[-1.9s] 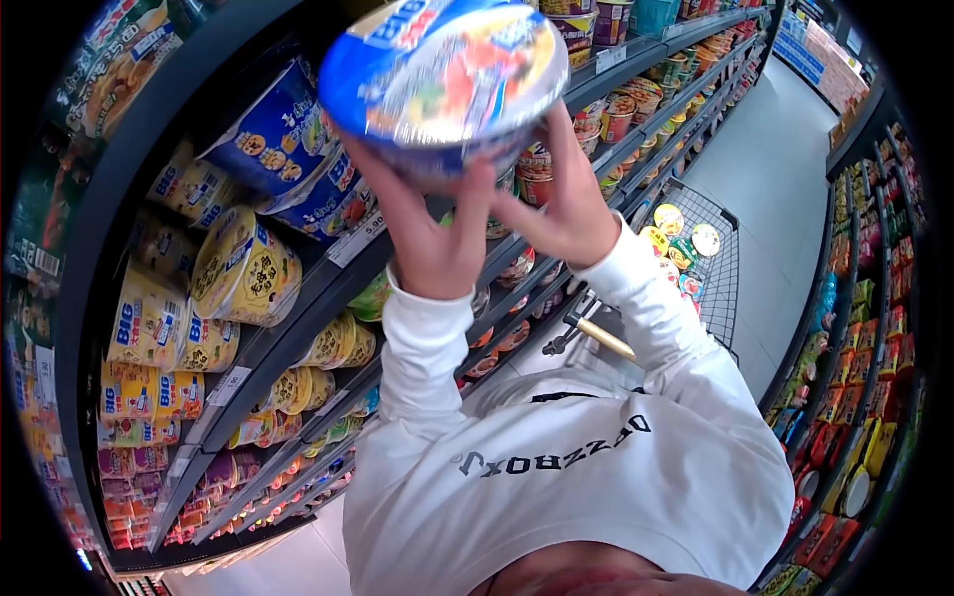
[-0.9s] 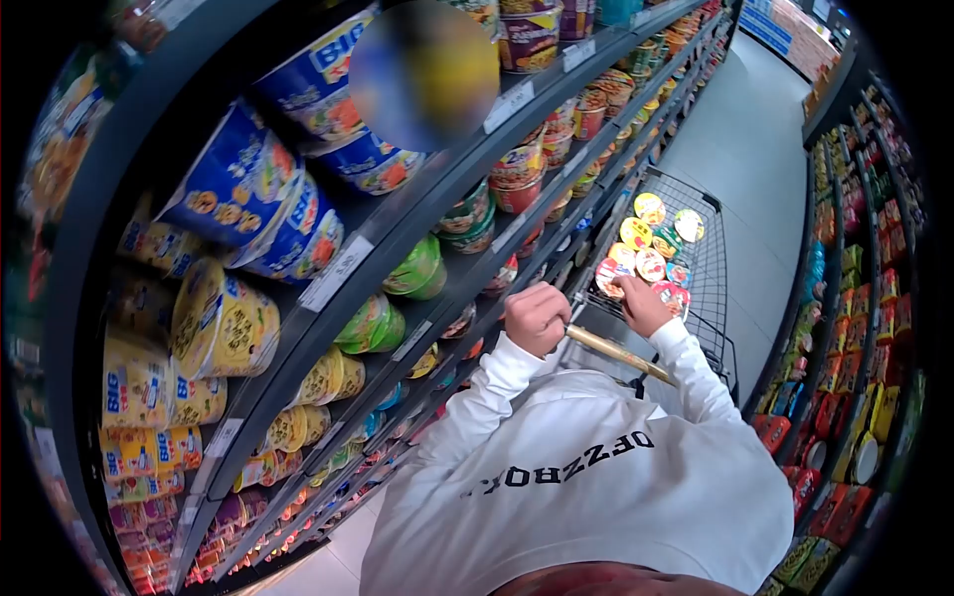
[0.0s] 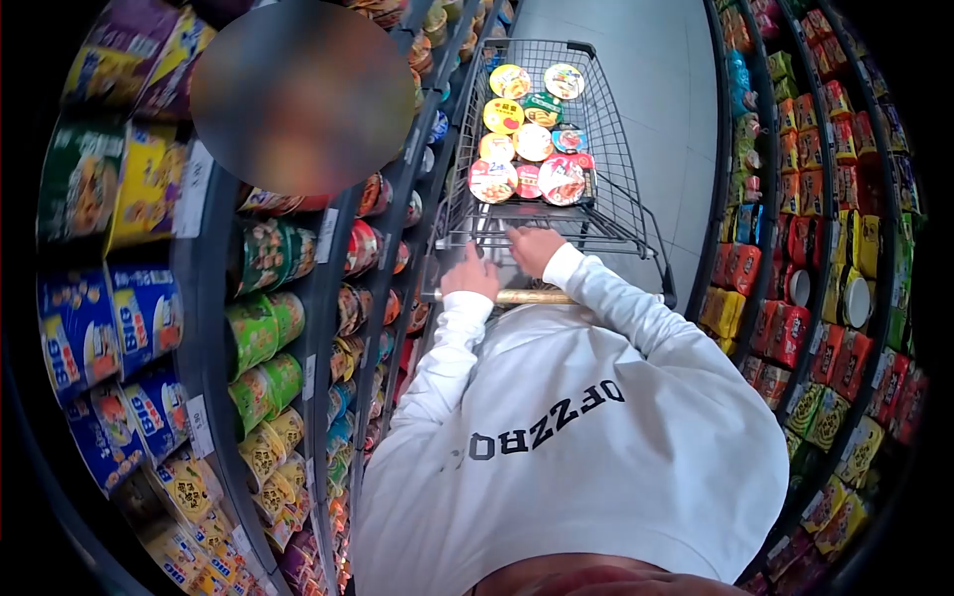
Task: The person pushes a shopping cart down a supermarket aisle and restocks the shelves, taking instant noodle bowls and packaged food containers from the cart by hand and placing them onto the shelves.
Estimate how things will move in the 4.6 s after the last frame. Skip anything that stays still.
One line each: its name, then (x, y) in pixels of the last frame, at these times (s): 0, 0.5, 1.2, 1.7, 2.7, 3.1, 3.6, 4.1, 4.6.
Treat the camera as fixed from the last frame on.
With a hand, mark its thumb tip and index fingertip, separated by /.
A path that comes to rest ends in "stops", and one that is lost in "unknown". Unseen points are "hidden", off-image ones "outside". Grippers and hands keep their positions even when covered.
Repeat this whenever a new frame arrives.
wire shopping cart: (549, 176) (553, 161) (534, 140) (538, 145) (547, 157) (547, 157) (547, 157) (547, 157) (555, 161)
red noodle bowl with black lettering: (562, 179) (562, 179) (553, 182) (543, 185) (522, 135) (407, 169) (373, 199) (370, 187) (370, 187)
left hand: (489, 263)/(471, 245) (489, 265)/(480, 244) (491, 259)/(489, 260) (485, 265)/(483, 267) (481, 230)/(471, 219) (398, 203)/(399, 199) (372, 209)/(362, 217) (456, 249)/(460, 242) (505, 267)/(499, 271)
right hand: (515, 250)/(513, 237) (581, 197)/(583, 193) (545, 171)/(543, 163) (533, 174)/(536, 167) (550, 119)/(539, 115) (419, 156)/(438, 145) (366, 175)/(369, 160) (488, 189)/(487, 193) (558, 222)/(560, 223)

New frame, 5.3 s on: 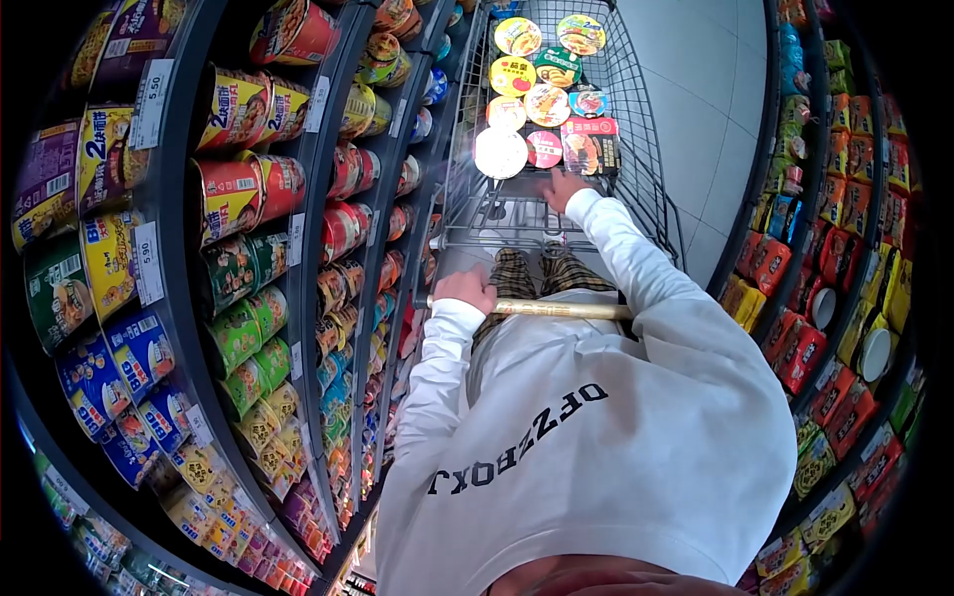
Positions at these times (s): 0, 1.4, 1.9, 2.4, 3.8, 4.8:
wire shopping cart: (549, 149) (545, 92) (562, 49) (579, 20) (579, 20) (564, 27)
red braised beef noodle bowl: (499, 152) (538, 94) (560, 78) (432, 68) (276, 15) (276, 15)
left hand: (487, 286)/(482, 287) (462, 215)/(458, 212) (459, 149)/(455, 147) (391, 106)/(404, 68) (308, 60)/(268, 52) (457, 102)/(447, 109)
right hand: (543, 193)/(555, 170) (528, 122)/(552, 60) (558, 132)/(591, 26) (455, 97)/outside (304, 14)/outside (538, 79)/(554, 78)

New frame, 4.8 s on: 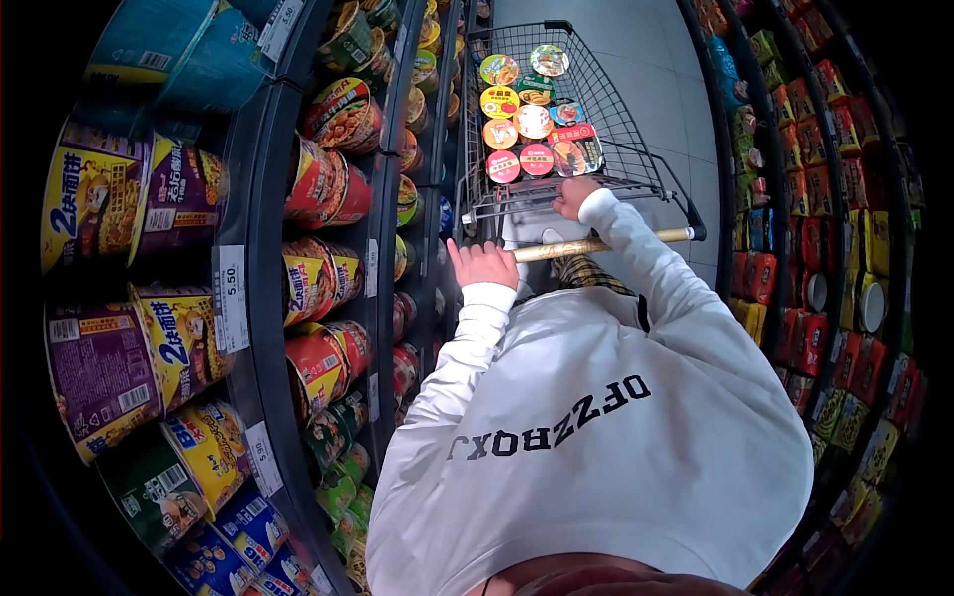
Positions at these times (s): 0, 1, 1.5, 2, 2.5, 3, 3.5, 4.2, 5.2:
wire shopping cart: (552, 137) (556, 156) (552, 128) (547, 129) (542, 120) (542, 116) (539, 107) (545, 93) (574, 85)
yellow-green noodle bowl with blue lettering: (549, 61) (549, 61) (549, 61) (549, 61) (544, 58) (540, 62) (549, 54) (551, 78) (438, 253)
left hand: (500, 249)/(489, 255) (505, 285)/(503, 287) (508, 264)/(507, 268) (503, 281)/(499, 285) (507, 268)/(501, 278) (506, 268)/(504, 273) (510, 266)/(504, 269) (508, 192)/(508, 197) (417, 268)/(442, 257)
right hand: (554, 207)/(565, 200) (547, 242)/(549, 238) (562, 165)/(560, 167) (557, 91)/(563, 100) (550, 61)/(551, 66) (547, 63)/(558, 66) (564, 57)/(558, 60) (577, 65)/(562, 71) (443, 237)/(466, 222)

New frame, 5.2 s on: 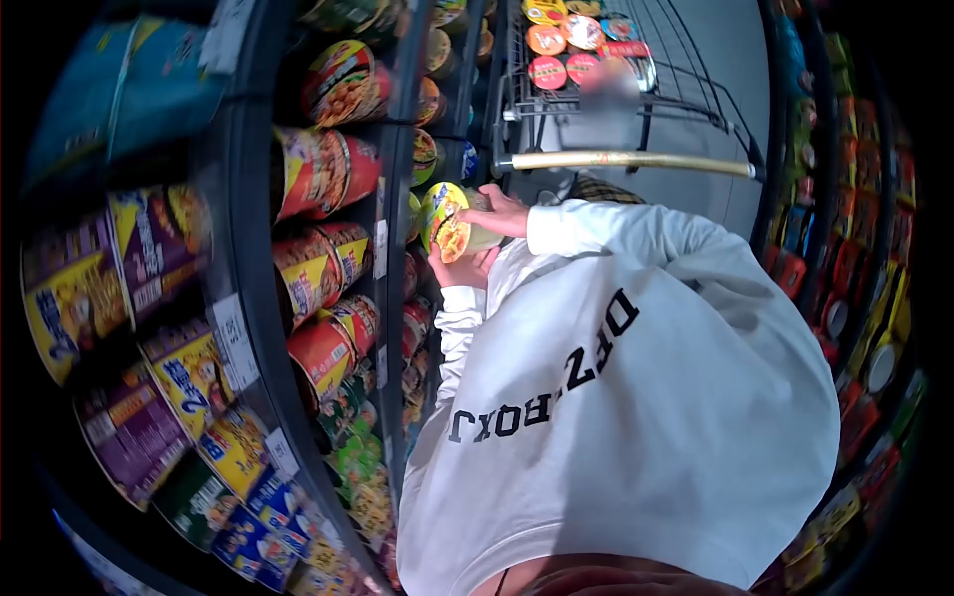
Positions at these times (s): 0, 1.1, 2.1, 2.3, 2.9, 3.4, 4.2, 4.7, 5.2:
wire shopping cart: (619, 67) (619, 67) (619, 67) (619, 67) (611, 48) (597, 56) (587, 62) (591, 64) (590, 70)
yellow-green noodle bowl with blue lettering: (455, 222) (448, 214) (419, 159) (424, 159) (424, 159) (424, 159) hidden hidden hidden
left hand: (430, 244)/(459, 226) (440, 214)/(460, 212) (424, 189)/(425, 172) (462, 202)/(460, 184) (542, 163)/(551, 161) (565, 187)/(570, 191) (569, 203)/(571, 205) (575, 195)/(577, 195) (570, 180)/(571, 180)
right hand: (458, 217)/(487, 191) (479, 216)/(500, 194) (439, 154)/(438, 124) (561, 120)/(546, 92) (631, 119)/(632, 117) (608, 46)/(611, 49) outside outside outside

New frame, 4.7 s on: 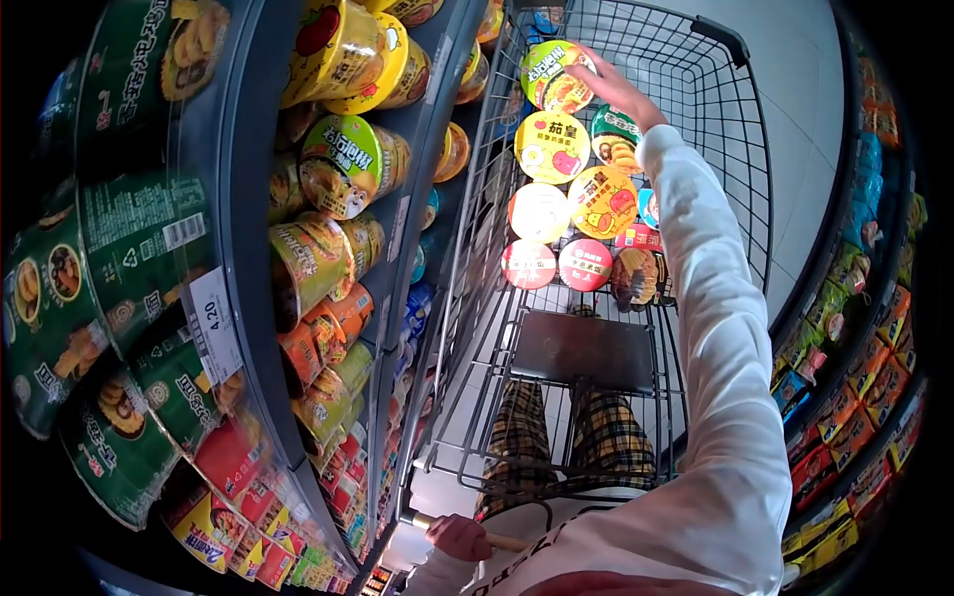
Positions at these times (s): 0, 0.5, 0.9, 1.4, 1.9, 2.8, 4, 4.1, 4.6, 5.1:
wire shopping cart: (604, 253) (598, 266) (609, 254) (651, 181) (651, 181) (651, 181) (656, 206) (649, 195) (674, 156) (675, 127)
lime-green noodle bowl with white lettering: (558, 77) (633, 63) (731, 304) (536, 461) (386, 306) (326, 285) hidden hidden hidden hidden
dark green noodle bowl: (616, 139) (616, 139) (616, 139) (616, 139) (616, 139) (616, 139) (616, 139) (616, 139) (616, 139) (653, 30)
left hand: (477, 532)/(478, 534) (473, 527)/(473, 528) (456, 519)/(460, 520) (399, 450)/(360, 405) (394, 312)/(371, 246) (345, 240)/(345, 216) (473, 468)/(472, 463) (482, 463)/(481, 459) (536, 469)/(529, 471) (553, 477)/(550, 477)
right hand: (570, 67)/(572, 46) (670, 68)/(661, 54) (772, 271)/(710, 206) (629, 408)/(595, 332) (465, 278)/(508, 206) (410, 280)/(411, 232) (609, 434)/(627, 411) (641, 421)/(643, 397) (696, 76)/(706, 75) (658, 38)/(661, 37)

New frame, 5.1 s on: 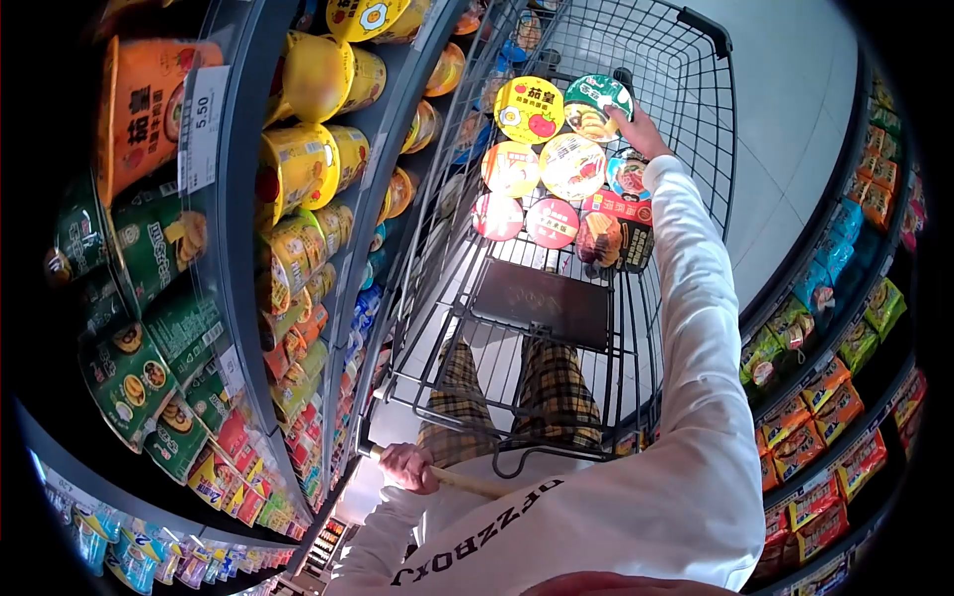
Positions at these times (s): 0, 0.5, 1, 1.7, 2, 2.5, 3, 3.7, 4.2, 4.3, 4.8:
wire shopping cart: (574, 223) (580, 220) (567, 272) (549, 296) (549, 296) (549, 296) (549, 296) (594, 290) (660, 215) (683, 196) (747, 96)
dark green noodle bowl: (598, 107) (591, 107) (604, 188) (406, 375) (209, 388) (78, 290) (115, 267) stops
left hand: (427, 462)/(425, 462) (430, 460)/(431, 463) (418, 456)/(417, 461) (377, 446)/(294, 412) (267, 515)/(186, 454) (92, 412)/(74, 366) (255, 405)/(235, 373) (409, 367)/(412, 334) (418, 341)/(416, 301) (419, 336)/(421, 320) (414, 347)/(409, 354)
right hand: (608, 107)/(619, 98) (607, 105)/(623, 77) (648, 217)/(632, 182) (369, 531)/(352, 405) (233, 540)/(201, 477) (97, 394)/(29, 304) (267, 340)/(243, 281) (485, 344)/(513, 324) (506, 318)/(527, 304) (509, 314)/(529, 301) (627, 148)/(631, 140)

